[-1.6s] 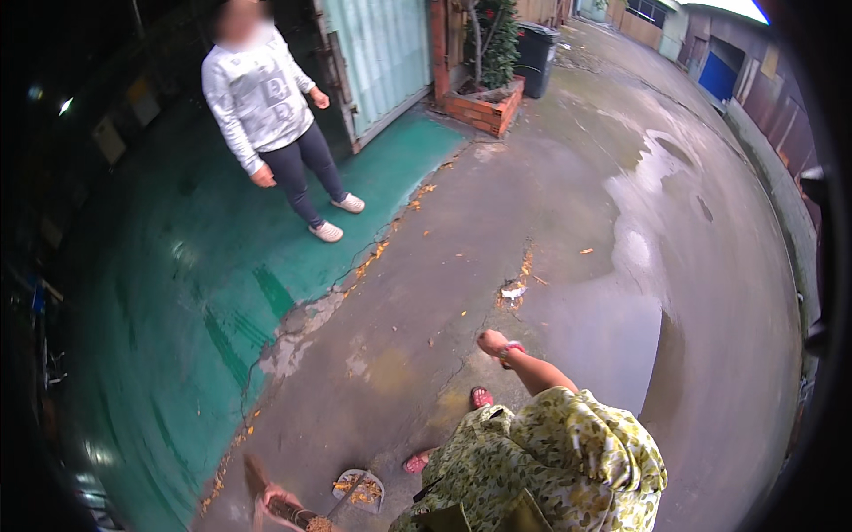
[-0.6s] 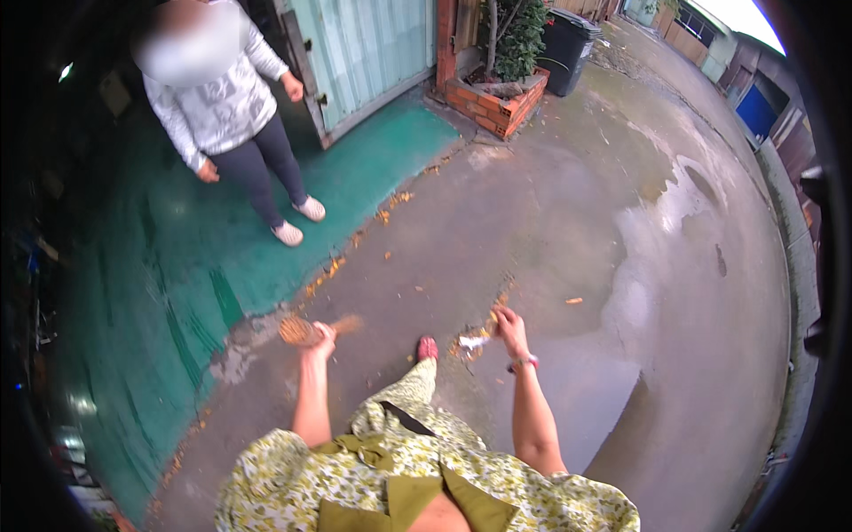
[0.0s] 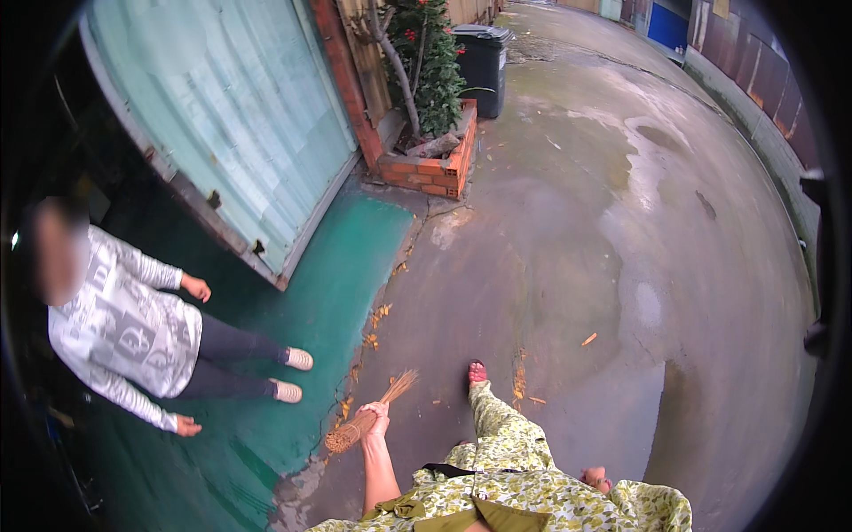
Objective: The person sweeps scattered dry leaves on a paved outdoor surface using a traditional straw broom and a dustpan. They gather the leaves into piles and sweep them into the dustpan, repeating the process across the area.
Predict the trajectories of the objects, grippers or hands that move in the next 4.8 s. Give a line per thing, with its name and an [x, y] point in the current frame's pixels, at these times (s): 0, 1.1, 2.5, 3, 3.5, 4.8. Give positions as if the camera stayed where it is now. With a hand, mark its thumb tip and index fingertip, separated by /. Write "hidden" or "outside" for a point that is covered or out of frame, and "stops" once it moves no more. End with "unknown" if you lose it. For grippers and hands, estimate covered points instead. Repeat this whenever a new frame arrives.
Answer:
straw broom: [375, 408] [371, 200] [432, 208] [431, 200] [432, 205] [439, 192]
left hand: [357, 406]/[387, 397] [379, 216]/[377, 220] [441, 218]/[429, 215] [440, 207]/[430, 204] [442, 212]/[427, 210] [475, 171]/[469, 188]
right hand: [585, 466]/[582, 470] [485, 221]/[485, 225] [542, 215]/[540, 221] [537, 212]/[536, 219] [544, 208]/[542, 212] [512, 161]/[504, 157]

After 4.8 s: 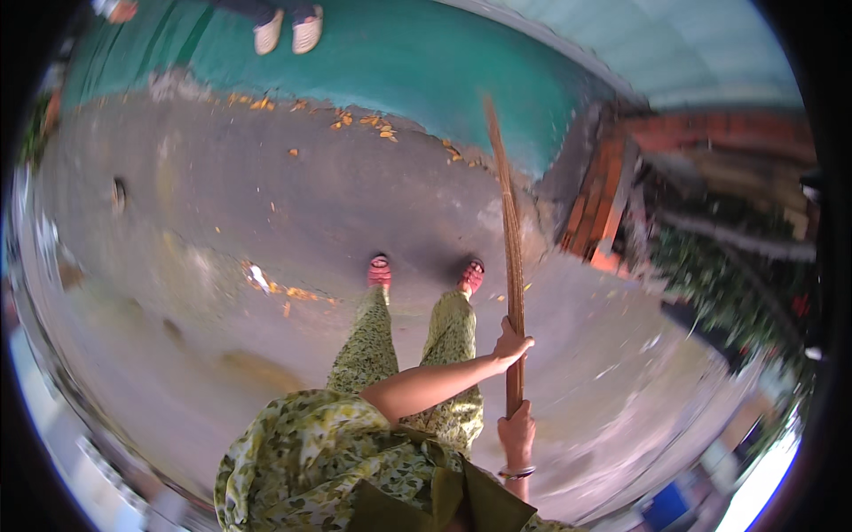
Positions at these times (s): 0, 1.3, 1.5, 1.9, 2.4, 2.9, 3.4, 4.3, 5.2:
straw broom: [513, 259] [549, 259] [535, 266] [521, 261] [521, 258] [577, 298] [396, 326] [406, 356] [323, 280]
left hand: [526, 337]/[507, 314] [590, 290]/[574, 289] [575, 284]/[560, 287] [556, 282]/[539, 283] [560, 276]/[540, 277] [590, 345]/[581, 331] [427, 338]/[412, 321] [437, 390]/[416, 366] [343, 310]/[340, 293]
right hand: [501, 415]/[517, 404] [607, 360]/[604, 340] [599, 350]/[596, 335] [574, 348]/[573, 336] [589, 339]/[586, 327] [568, 398]/[571, 401] [429, 392]/[435, 395] [428, 441]/[431, 431] [327, 352]/[330, 346]

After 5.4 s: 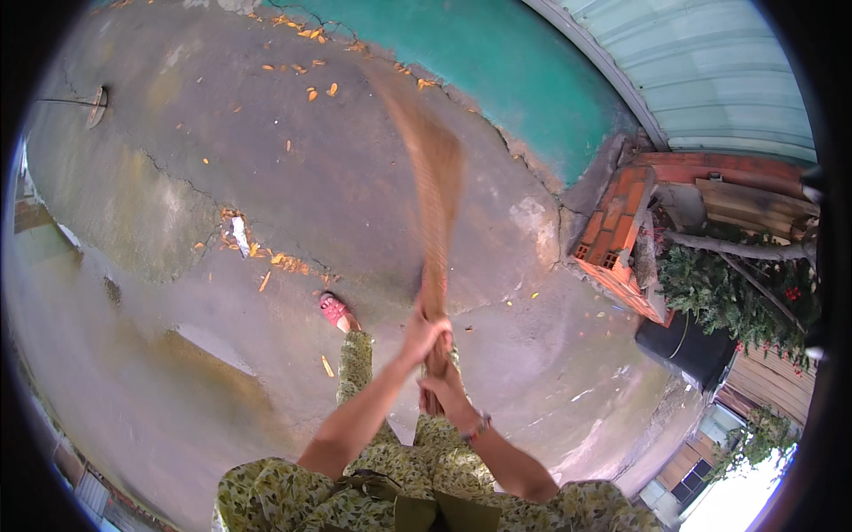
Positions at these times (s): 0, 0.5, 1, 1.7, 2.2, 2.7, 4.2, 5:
straw broom: [435, 239] [456, 225] [475, 235] [413, 194] [334, 207] [351, 143] [257, 83] [239, 52]
left hand: [452, 324]/[439, 295] [462, 295]/[458, 277] [471, 288]/[468, 283] [422, 260]/[423, 239] [377, 293]/[360, 261] [344, 198]/[341, 202] [245, 154]/[256, 146] [243, 100]/[257, 98]
right hand: [424, 378]/[428, 362] [431, 338]/[436, 334] [421, 307]/[424, 315] [378, 302]/[380, 304] [356, 365]/[364, 352] [275, 226]/[277, 229] [181, 196]/[188, 198] [178, 138]/[179, 143]

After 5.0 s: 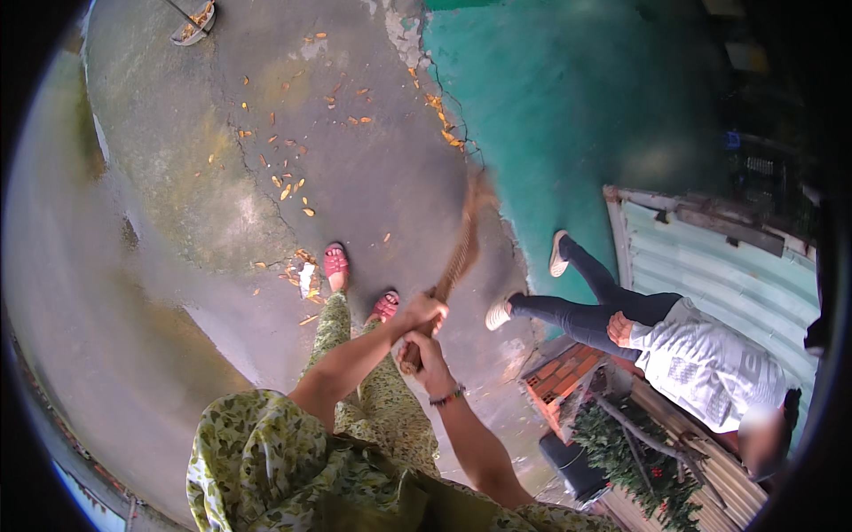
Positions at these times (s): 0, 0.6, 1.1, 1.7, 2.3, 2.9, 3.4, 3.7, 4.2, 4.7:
straw broom: [457, 262] [434, 225] [446, 215] [461, 201] [471, 189] [428, 186] [376, 108] [312, 93] [354, 119] [320, 139]
left hand: [446, 312]/[444, 294] [425, 280]/[422, 259] [441, 273]/[432, 245] [454, 252]/[450, 229] [468, 261]/[453, 228] [427, 262]/[411, 231] [353, 148]/[349, 154] [316, 163]/[304, 141] [362, 183]/[362, 164] [311, 200]/[313, 183]
right hand: [407, 337]/[408, 342] [386, 308]/[385, 309] [404, 313]/[403, 314] [416, 282]/[413, 283] [430, 304]/[431, 304] [393, 311]/[389, 317] [289, 142]/[288, 147] [271, 188]/[272, 201] [311, 208]/[309, 219] [259, 234]/[259, 243]

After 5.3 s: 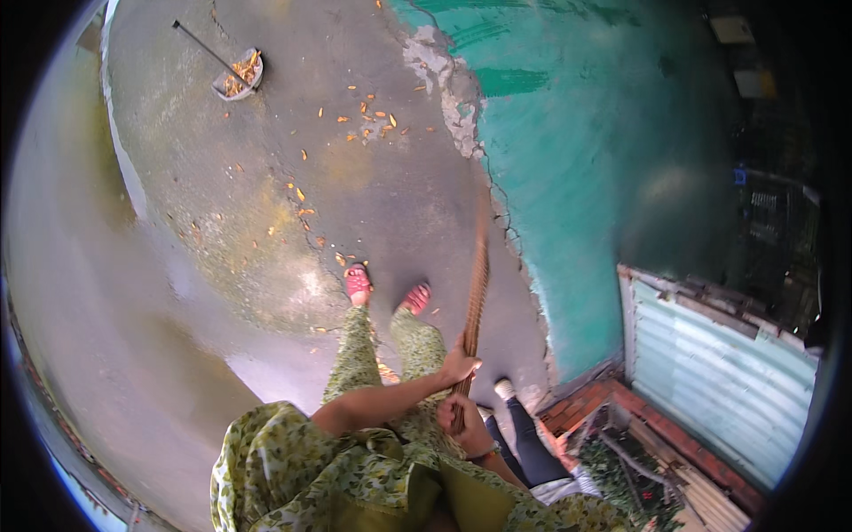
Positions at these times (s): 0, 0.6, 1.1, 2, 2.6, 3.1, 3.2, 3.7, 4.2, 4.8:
straw broom: [475, 306] [372, 177] [438, 184] [325, 155] [425, 83] [414, 48] [435, 33] [362, 36] [328, 86] [213, 148]
left hand: [479, 362]/[467, 334] [419, 229]/[380, 213] [458, 228]/[441, 212] [355, 195]/[343, 189] [484, 128]/[459, 124] [478, 93]/[438, 92] [487, 85]/[454, 86] [439, 71]/[405, 71] [363, 102]/[362, 105] [258, 143]/[251, 160]
right hand: [449, 396]/[452, 406] [439, 281]/[446, 284] [448, 266]/[452, 271] [350, 241]/[354, 245] [478, 157]/[489, 160] [493, 113]/[506, 115] [489, 105]/[500, 107] [466, 96]/[474, 99] [342, 147]/[343, 153] [266, 186]/[271, 184]

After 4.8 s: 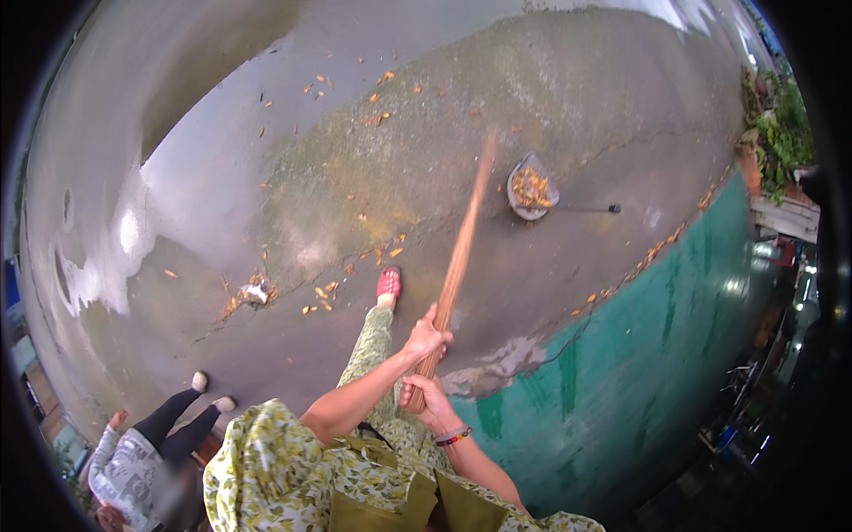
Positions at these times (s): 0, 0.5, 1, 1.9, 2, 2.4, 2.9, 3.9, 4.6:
straw broom: [455, 273] [362, 170] [356, 370] [398, 348] [395, 357] [337, 156] [335, 384] [245, 331] [289, 439]
left hand: [447, 336]/[434, 302] [401, 246]/[369, 225] [391, 363]/[392, 367] [449, 322]/[439, 326] [427, 329]/[428, 333] [392, 166]/[361, 176] [382, 363]/[373, 383] [290, 357]/[274, 347] [288, 425]/[296, 428]
right hand: [404, 376]/[406, 375] [396, 306]/[401, 313] [407, 391]/[411, 388] [481, 342]/[487, 340] [450, 345]/[453, 341] [406, 212]/[409, 215] [356, 262]/[348, 260] [311, 153]/[316, 153] [218, 211]/[220, 207]

